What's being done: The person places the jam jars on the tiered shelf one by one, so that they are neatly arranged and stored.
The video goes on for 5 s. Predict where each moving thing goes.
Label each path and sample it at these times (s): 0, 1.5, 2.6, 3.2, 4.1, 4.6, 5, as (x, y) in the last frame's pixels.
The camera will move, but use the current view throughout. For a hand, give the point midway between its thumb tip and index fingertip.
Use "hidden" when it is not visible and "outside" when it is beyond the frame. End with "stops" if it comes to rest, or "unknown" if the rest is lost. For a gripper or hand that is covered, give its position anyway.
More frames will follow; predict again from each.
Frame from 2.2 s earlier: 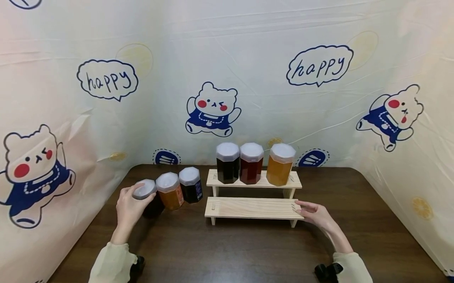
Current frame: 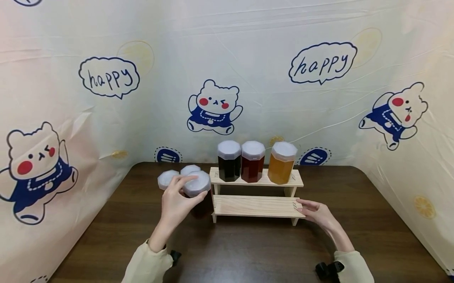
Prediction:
dark brown jam jar: (199, 195) (258, 194) (282, 195) stops
left hand: (195, 186) (258, 185) (282, 187) (287, 189) (274, 191) (255, 190) (240, 188)

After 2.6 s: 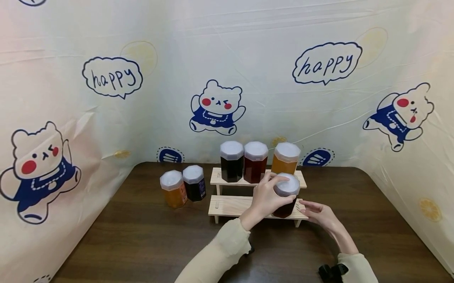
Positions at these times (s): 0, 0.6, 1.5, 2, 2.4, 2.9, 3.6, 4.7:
left hand: (285, 188) (290, 190) (277, 192) (258, 190) (243, 189) (226, 188) (197, 184) (172, 181)

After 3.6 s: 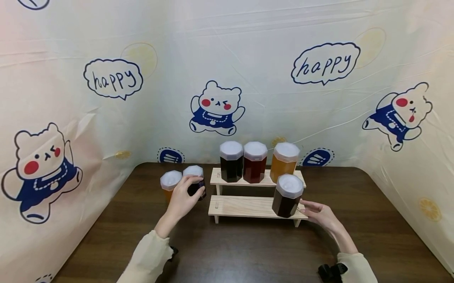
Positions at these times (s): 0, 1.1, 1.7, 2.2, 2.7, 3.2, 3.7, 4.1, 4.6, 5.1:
orange jam jar with orange label: (172, 189) (172, 189) (172, 189) (175, 189) (175, 191) (177, 196) (181, 198) (189, 197) (207, 196) (226, 195)
left hand: (197, 184) (173, 181) (169, 183) (170, 183) (169, 183) (172, 188) (177, 190) (185, 189) (204, 188) (223, 187)

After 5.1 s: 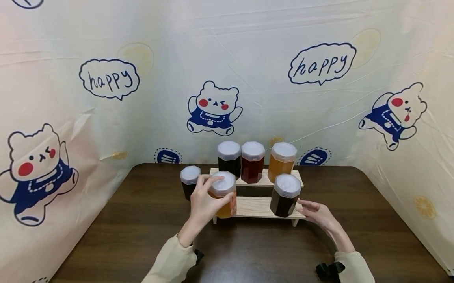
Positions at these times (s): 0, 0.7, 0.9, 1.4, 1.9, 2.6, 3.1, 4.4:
orange jam jar with orange label: (223, 195) (241, 196) (246, 196) (252, 196) (256, 196) stops
left hand: (221, 187) (240, 189) (244, 189) (251, 189) (255, 189) (256, 189) (251, 190) (213, 184)

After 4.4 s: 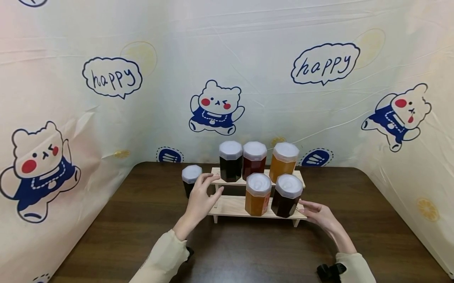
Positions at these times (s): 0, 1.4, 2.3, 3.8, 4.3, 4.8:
dark jam jar with blue label: (193, 183) (193, 183) (194, 183) (193, 184) (195, 186) (204, 188)
left hand: (215, 184) (188, 175) (189, 175) (188, 176) (191, 178) (200, 180)

